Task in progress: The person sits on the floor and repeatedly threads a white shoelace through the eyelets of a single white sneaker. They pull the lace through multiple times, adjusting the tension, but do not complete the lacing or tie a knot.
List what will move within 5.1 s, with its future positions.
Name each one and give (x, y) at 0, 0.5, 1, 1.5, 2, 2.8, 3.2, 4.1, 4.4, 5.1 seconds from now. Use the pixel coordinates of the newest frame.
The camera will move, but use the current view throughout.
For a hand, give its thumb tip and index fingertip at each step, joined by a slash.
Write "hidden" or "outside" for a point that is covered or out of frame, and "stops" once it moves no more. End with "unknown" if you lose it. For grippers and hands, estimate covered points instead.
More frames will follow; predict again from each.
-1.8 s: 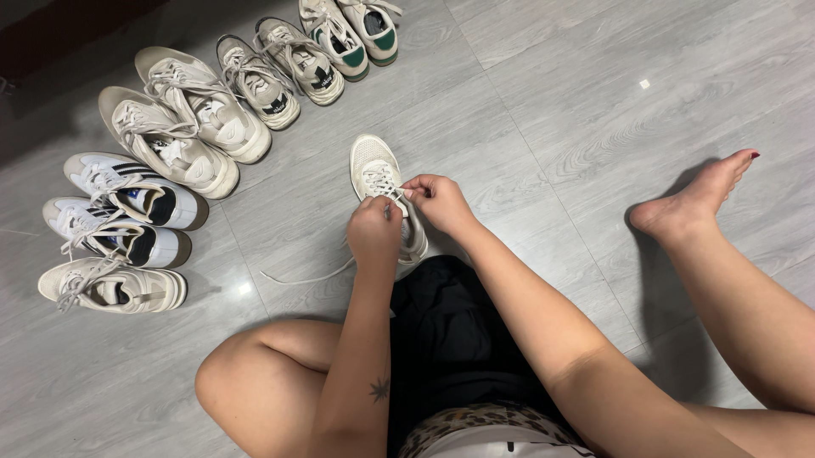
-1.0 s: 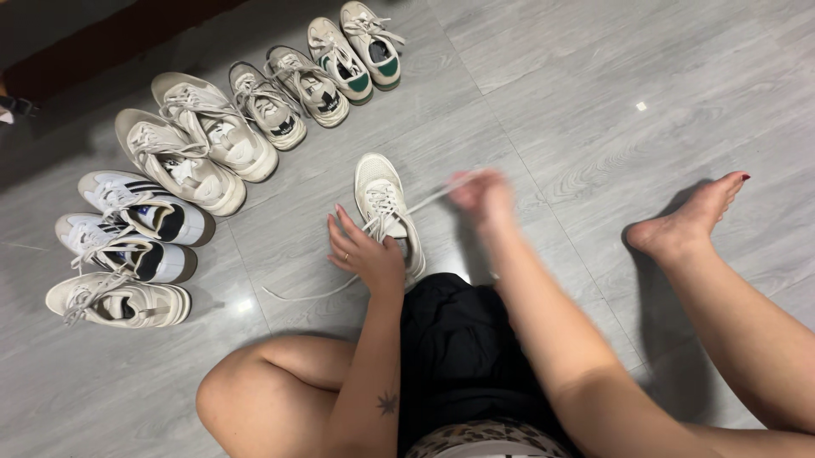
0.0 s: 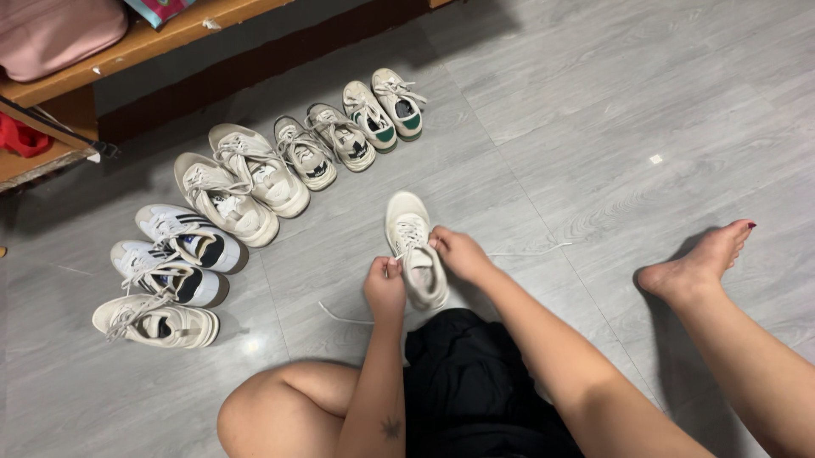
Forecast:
white sneaker: (415, 251) (410, 252) (407, 257) (407, 257) (407, 257) (400, 258) (399, 253) (407, 256) stops
white shoelace: (413, 247) (407, 244) (403, 247) (390, 207) (393, 190) (391, 188) (380, 188) (402, 244) (402, 243) (396, 244)
left hand: (397, 259)/(399, 264) (239, 274)/(238, 276) (379, 270)/(392, 278) (360, 156)/(367, 164) (350, 119)/(389, 154) (378, 159)/(383, 158) (328, 192)/(319, 188) (399, 249)/(393, 247) (402, 244)/(398, 241) (273, 241)/(287, 237)
right hand: (429, 243)/(432, 243) (565, 179)/(568, 192) (448, 242)/(440, 250) (392, 198)/(391, 198) (386, 169)/(382, 179) (391, 162)/(389, 158) (429, 168)/(433, 165) (410, 248)/(412, 243) (409, 247)/(407, 247) (442, 200)/(437, 209)

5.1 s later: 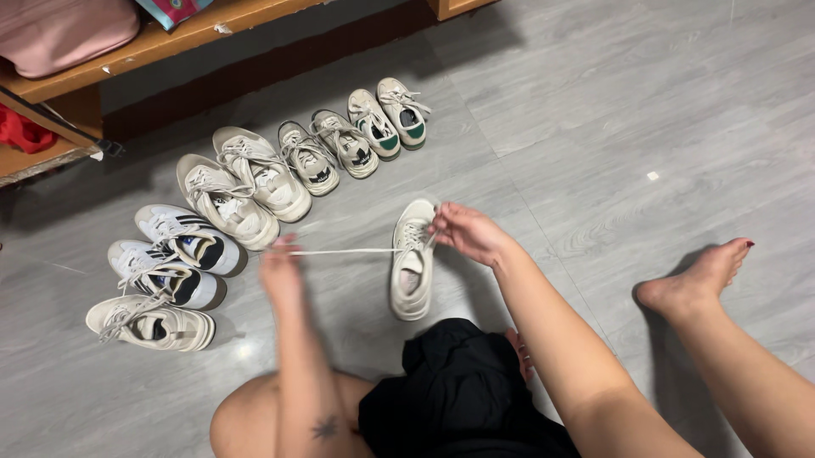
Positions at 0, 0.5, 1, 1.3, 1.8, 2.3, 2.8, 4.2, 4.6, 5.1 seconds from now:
white sneaker: (413, 261) (412, 246) (415, 244) (419, 242) (407, 246) (419, 259) stops
white shoelace: (399, 248) (385, 202) (403, 198) (394, 193) (403, 239) (417, 249) (413, 246) (411, 230) (419, 234) (419, 245)
left hand: (278, 242)/(291, 238) (386, 139)/(394, 137) (383, 169)/(404, 175) (375, 196)/(372, 199) (382, 284)/(352, 263) (408, 254)/(400, 259) (412, 254)/(404, 260) (392, 222)/(402, 218) (413, 233)/(420, 234) (393, 235)/(400, 238)
right hand: (446, 206)/(441, 214) (392, 213)/(384, 218) (414, 183)/(408, 175) (414, 173)/(405, 167) (466, 208)/(468, 194) (419, 272)/(434, 260) (430, 265)/(435, 250) (408, 210)/(413, 209) (413, 216)/(419, 213) (441, 207)/(437, 217)

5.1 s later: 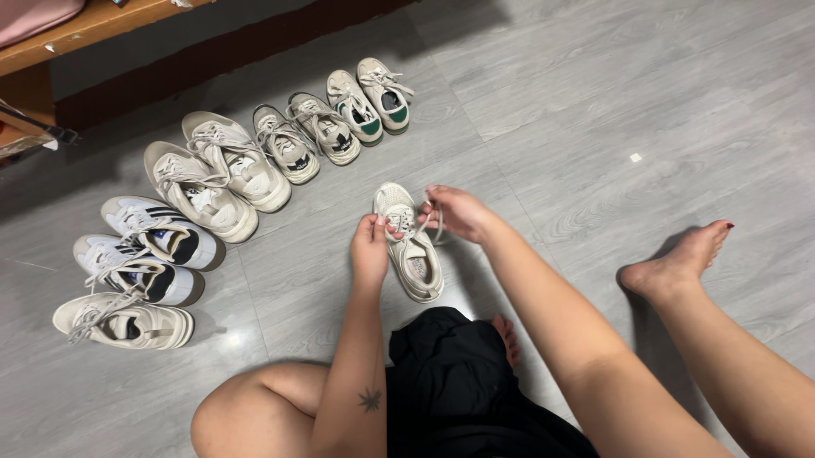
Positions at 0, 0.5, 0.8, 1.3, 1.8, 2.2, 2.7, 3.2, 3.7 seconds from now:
left hand: (381, 218)/(389, 221) (404, 222)/(402, 222) (402, 224)/(407, 226) (398, 226)/(401, 225) (389, 206)/(400, 226) (388, 209)/(384, 205) (386, 222)/(380, 222) (382, 226)/(369, 234) (360, 244)/(350, 249)
right hand: (430, 188)/(427, 198) (397, 208)/(395, 221) (406, 204)/(405, 201) (409, 225)/(409, 206) (407, 223)/(404, 209) (405, 219)/(410, 211) (423, 212)/(427, 212) (441, 212)/(445, 211) (465, 213)/(472, 211)

